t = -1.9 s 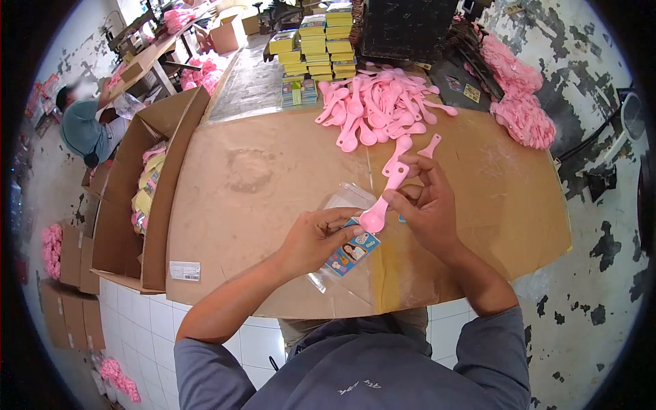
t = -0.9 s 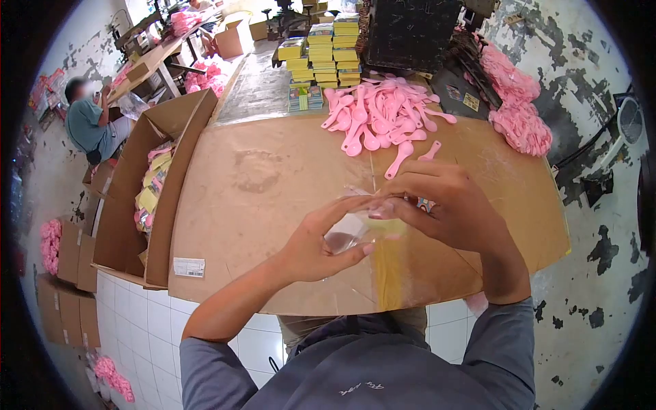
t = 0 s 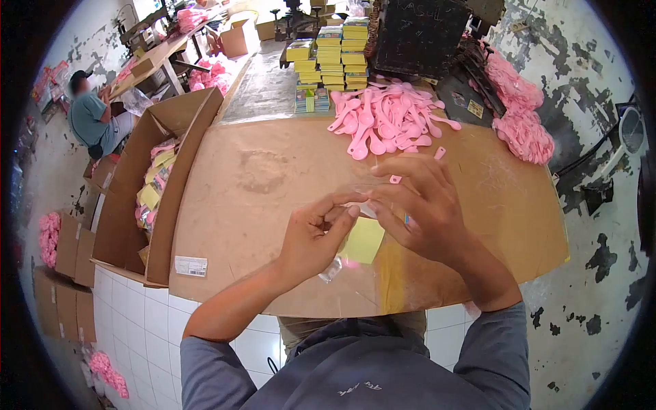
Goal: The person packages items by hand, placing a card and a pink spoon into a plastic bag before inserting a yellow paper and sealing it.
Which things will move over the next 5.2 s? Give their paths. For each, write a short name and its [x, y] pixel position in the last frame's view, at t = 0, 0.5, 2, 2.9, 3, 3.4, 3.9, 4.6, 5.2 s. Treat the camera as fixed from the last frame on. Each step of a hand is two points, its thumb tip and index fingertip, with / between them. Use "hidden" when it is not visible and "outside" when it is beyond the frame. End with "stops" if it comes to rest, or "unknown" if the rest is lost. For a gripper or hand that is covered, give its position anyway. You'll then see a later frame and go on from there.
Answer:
pink plastic spoon: [353, 259] [344, 268] hidden [373, 257] [373, 257] [375, 257] [373, 261] [243, 119] hidden
blue picture card with yellow back: [363, 241] [362, 251] [356, 238] [374, 233] [374, 234] [375, 233] [373, 236] [217, 119] hidden
clear plastic bag: [363, 234] [359, 246] [358, 230] [374, 229] [374, 230] [375, 233] [373, 236] [224, 119] hidden
left hand: [354, 215]/[360, 200] [356, 225]/[356, 193] [350, 204]/[353, 188] [355, 215]/[362, 204] [352, 217]/[361, 206] [353, 213]/[364, 208] [357, 216]/[363, 207] [207, 144]/[225, 133] [342, 217]/[336, 208]
right hand: [382, 203]/[380, 192] [371, 212]/[372, 196] [464, 192]/[464, 165] [390, 210]/[382, 204] [391, 210]/[384, 206] [395, 210]/[386, 208] [390, 213]/[383, 205] [424, 195]/[420, 176] [435, 209]/[436, 200]

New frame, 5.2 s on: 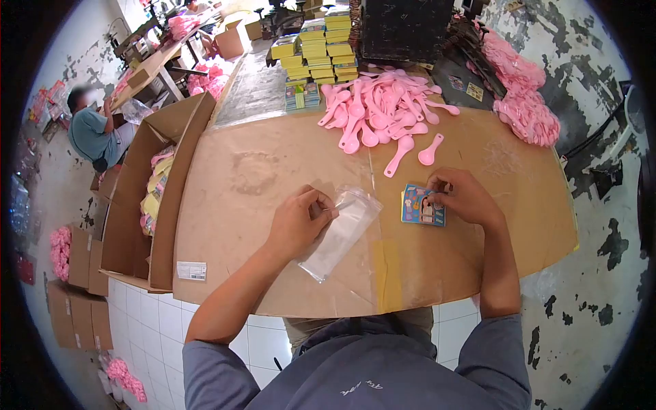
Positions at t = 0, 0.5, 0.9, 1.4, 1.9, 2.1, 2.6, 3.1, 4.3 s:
pink plastic spoon: [430, 151] [430, 151] [430, 151] [430, 151] [430, 151] [428, 154] [380, 204] [353, 233] hidden
blue picture card with yellow back: [423, 204] [375, 226] [386, 191] [369, 223] [335, 235] [328, 238] [326, 237] [315, 267] [314, 255]
clear plastic bag: [340, 235] [340, 235] [342, 232] [340, 241] [341, 233] [338, 235] [336, 236] [334, 249] [345, 234]
left hand: [333, 214]/[327, 205] [331, 207]/[332, 201] [341, 209]/[337, 191] [356, 233]/[355, 198] [347, 217]/[349, 194] [344, 216]/[347, 196] [345, 218]/[349, 199] [353, 227]/[359, 214] [344, 225]/[349, 192]
right hand: [432, 201]/[433, 192] [384, 225]/[380, 217] [398, 195]/[396, 177] [382, 219]/[372, 196] [406, 185]/[395, 170] [439, 160]/[431, 148] [400, 205]/[389, 194] [362, 216]/[345, 191] [368, 199]/[361, 186]

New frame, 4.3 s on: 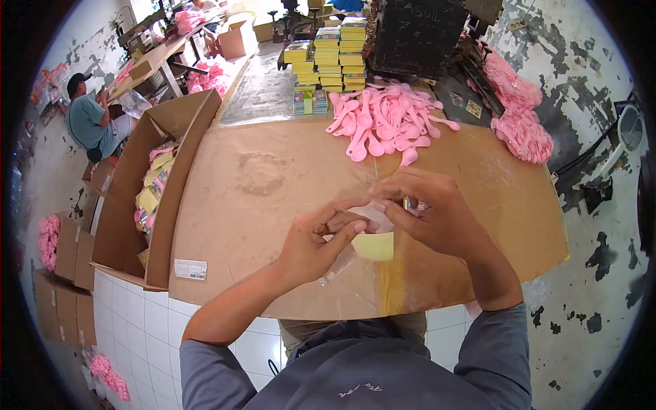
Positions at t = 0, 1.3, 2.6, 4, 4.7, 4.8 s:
pink plastic spoon: hidden hidden [377, 254] [314, 222] hidden hidden
blue picture card with yellow back: [373, 245] [364, 244] [372, 237] [292, 191] hidden hidden
clear plastic bag: [371, 234] [364, 236] [372, 232] [296, 199] hidden hidden
left hand: [360, 228]/[365, 196] [350, 214]/[351, 193] [350, 219]/[359, 210] [279, 209]/[284, 198] outside/[314, 394] [360, 409]/[323, 387]
right hand: [387, 204]/[381, 191] [500, 179]/[499, 164] [392, 214]/[383, 210] [413, 224]/[405, 209] [420, 211]/[417, 199] [421, 210]/[416, 199]

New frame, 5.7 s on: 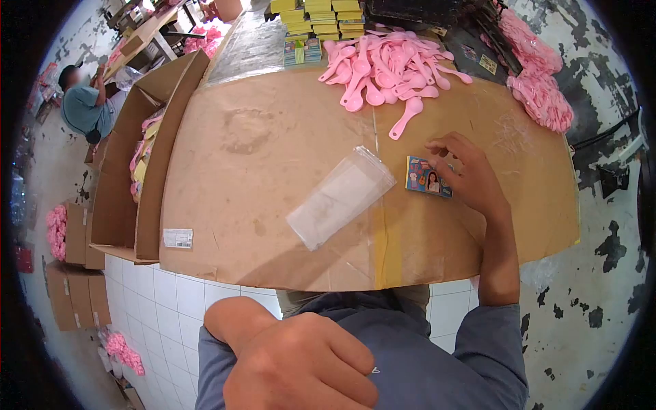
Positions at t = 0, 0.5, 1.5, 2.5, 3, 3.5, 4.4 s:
pink plastic spoon: [407, 117] [407, 117] [407, 117] [407, 117] [407, 117] [413, 120] [347, 199]
blue picture card with yellow back: [428, 177] [432, 175] [393, 175] [374, 181] [362, 174] [365, 166] [355, 193]
left hand: outside [339, 167]/[332, 151] [333, 151]/[336, 141] [357, 180]/[356, 145] [354, 178]/[353, 146] [353, 172]/[359, 162] [356, 175]/[362, 159]
right hand: [434, 163]/[433, 148] [441, 174]/[443, 162] [403, 174]/[396, 160] [385, 186]/[384, 159] [385, 171]/[379, 149] [422, 107]/[416, 79] [393, 148]/[375, 135]

